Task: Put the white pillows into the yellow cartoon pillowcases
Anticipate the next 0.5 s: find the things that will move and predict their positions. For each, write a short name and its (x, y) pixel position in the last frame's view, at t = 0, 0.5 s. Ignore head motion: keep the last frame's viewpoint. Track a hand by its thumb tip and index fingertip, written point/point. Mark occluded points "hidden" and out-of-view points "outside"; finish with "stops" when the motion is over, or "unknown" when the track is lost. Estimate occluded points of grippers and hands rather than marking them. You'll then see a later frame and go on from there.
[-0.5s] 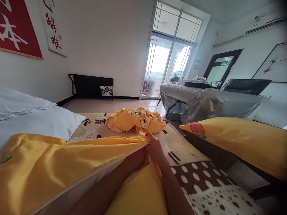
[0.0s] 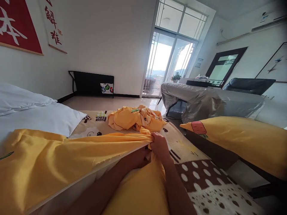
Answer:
left hand: (151, 160)/(153, 155) (150, 154)/(153, 150)
right hand: (154, 143)/(148, 139) (153, 143)/(145, 134)

